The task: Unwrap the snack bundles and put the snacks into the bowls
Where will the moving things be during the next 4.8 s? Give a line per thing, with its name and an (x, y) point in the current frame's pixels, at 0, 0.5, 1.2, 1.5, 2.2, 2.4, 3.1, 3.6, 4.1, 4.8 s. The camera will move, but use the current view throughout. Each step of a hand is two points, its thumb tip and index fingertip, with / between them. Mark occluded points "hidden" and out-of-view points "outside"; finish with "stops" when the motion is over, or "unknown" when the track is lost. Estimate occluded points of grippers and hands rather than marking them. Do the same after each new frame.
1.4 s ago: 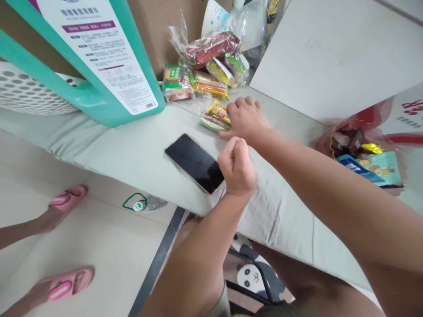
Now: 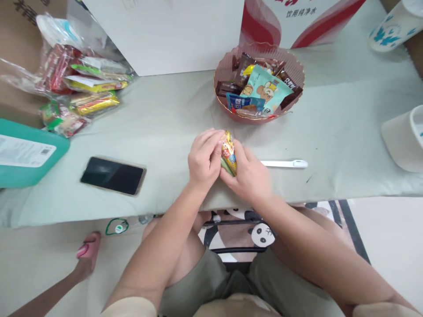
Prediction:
bunch of yellow, red and green snack bars: (227, 154) (230, 157) (222, 151) (206, 153) (231, 174) (233, 173) (236, 168) (236, 168) (237, 159) (239, 160)
clear plastic wrap: (227, 152) (230, 155) (213, 137) (205, 140) (231, 169) (233, 168) (236, 167) (240, 167) (241, 160) (241, 159)
white utility knife: (283, 164) (283, 164) (283, 164) (283, 164) (283, 164) (283, 164) (283, 164) (283, 164) (285, 157) (259, 176)
left hand: (220, 143)/(227, 134) (221, 139)/(222, 137) (188, 129)/(191, 133) (215, 138)/(205, 125) (231, 147)/(229, 141) (233, 148)/(230, 137) (231, 152)/(236, 145) (235, 173)/(233, 158) (237, 169)/(233, 157) (248, 173)/(234, 156)
right hand: (219, 167)/(230, 141) (224, 168)/(230, 140) (226, 164)/(228, 140) (217, 173)/(212, 151) (229, 153)/(222, 147) (234, 150)/(225, 148) (224, 180)/(226, 148) (256, 161)/(244, 154) (276, 155)/(273, 152) (249, 171)/(247, 172)

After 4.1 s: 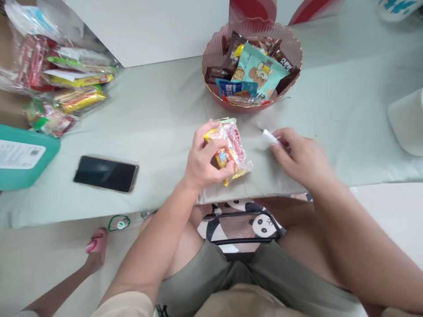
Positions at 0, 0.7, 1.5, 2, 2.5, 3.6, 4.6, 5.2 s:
bunch of yellow, red and green snack bars: (227, 151) (227, 151) (214, 142) (210, 141) (217, 143) (217, 156) (231, 146) (224, 153)
clear plastic wrap: (231, 152) (230, 151) (219, 140) (213, 140) (220, 144) (219, 163) (233, 144) (220, 155)
white utility knife: (281, 147) (252, 168) (250, 180) (251, 178) (288, 140) stops
left hand: (231, 162)/(226, 149) (242, 165)/(227, 148) (215, 146)/(208, 138) (204, 145)/(201, 136) (213, 150)/(210, 144) (206, 136)/(199, 124) (175, 131)/(165, 145) (203, 145)/(200, 144)
right hand: (271, 146)/(269, 142) (241, 163)/(239, 164) (237, 177)/(233, 175) (248, 181)/(246, 184) (286, 142)/(282, 132) (245, 187)/(248, 195) (296, 139)/(292, 140) (247, 168)/(235, 155)

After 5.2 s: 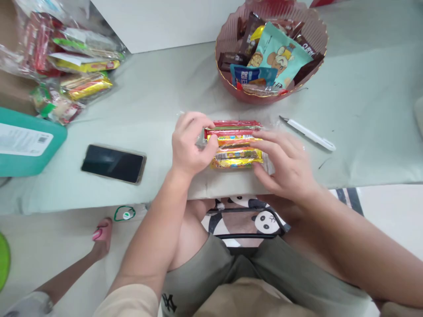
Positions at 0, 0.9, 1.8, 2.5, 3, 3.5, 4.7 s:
bunch of yellow, red and green snack bars: (235, 145) (235, 145) (234, 140) (234, 143) (228, 148) (225, 150) (222, 152)
clear plastic wrap: (235, 145) (231, 167) stops
left hand: (215, 136)/(211, 135) (209, 182)/(209, 182) (215, 129)/(220, 125) (213, 128)/(211, 119) (205, 143)/(212, 133) (208, 168)/(215, 131) (211, 179)/(208, 133)
right hand: (260, 162)/(248, 148) (262, 182)/(259, 186) (247, 130)/(243, 128) (251, 133)/(246, 120) (233, 166)/(226, 132) (224, 168)/(227, 135) (236, 166)/(225, 137)

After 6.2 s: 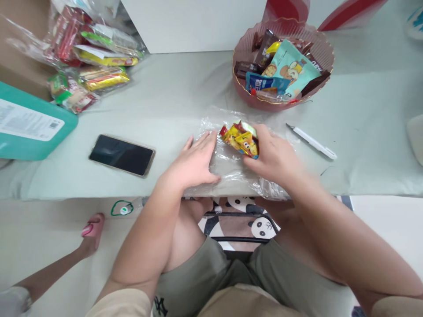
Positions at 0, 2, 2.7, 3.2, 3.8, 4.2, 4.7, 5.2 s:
bunch of yellow, red and green snack bars: (242, 140) (288, 38) (296, 45) stops
clear plastic wrap: (236, 161) (236, 161) (236, 161) (261, 163) (267, 159) (233, 108) (239, 127) (252, 134)
left hand: (217, 177)/(218, 132) (254, 112)/(260, 102) (257, 124)/(260, 110) (245, 143)/(255, 107) (253, 139)/(242, 145) (204, 106)/(205, 119) (217, 94)/(199, 120) (213, 88)/(201, 117)
right hand: (249, 156)/(249, 134) (286, 28)/(290, 18) (312, 129)/(308, 108) (288, 153)/(280, 148) (301, 124)/(292, 120) (273, 155)/(261, 130) (292, 135)/(286, 138) (282, 137)/(286, 128)

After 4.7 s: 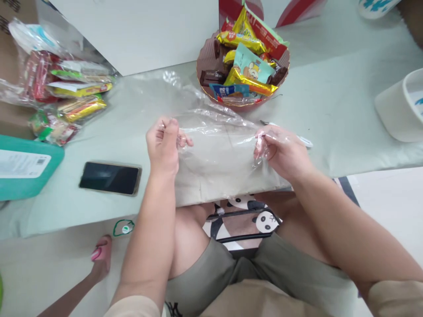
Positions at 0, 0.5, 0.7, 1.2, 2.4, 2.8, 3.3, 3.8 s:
clear plastic wrap: (208, 137) (225, 140) (224, 133) (230, 135) (234, 156) (235, 140) (228, 140) (232, 174)
left hand: (178, 113)/(171, 136) (175, 106)/(175, 131) (172, 109)/(173, 132) (178, 130)/(164, 119) (184, 116)/(184, 130) (187, 114)/(187, 123) (172, 116)/(156, 111) (224, 172)/(227, 145)
right hand: (261, 135)/(258, 138) (254, 137)/(259, 127) (273, 126)/(270, 126) (285, 123)/(293, 106) (269, 153)/(275, 142) (277, 130)/(283, 135) (269, 143)/(274, 144) (264, 155)/(252, 154)

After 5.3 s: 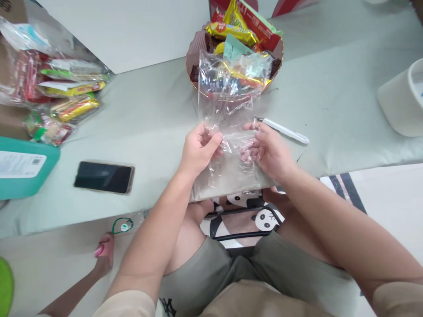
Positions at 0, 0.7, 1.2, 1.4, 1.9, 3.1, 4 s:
clear plastic wrap: (231, 123) (237, 140) (245, 145) (237, 143) (230, 167) (240, 143) (234, 151)
left hand: (227, 131)/(211, 139) (214, 139)/(215, 132) (216, 143)/(220, 133) (211, 142)/(216, 143) (207, 119)/(213, 142) (223, 141)/(223, 137) (213, 128)/(216, 141)
right hand: (246, 134)/(245, 131) (241, 148)/(235, 132) (240, 145)/(237, 143) (241, 146)/(239, 145) (245, 157)/(230, 161) (237, 149)/(245, 129) (267, 128)/(247, 150)

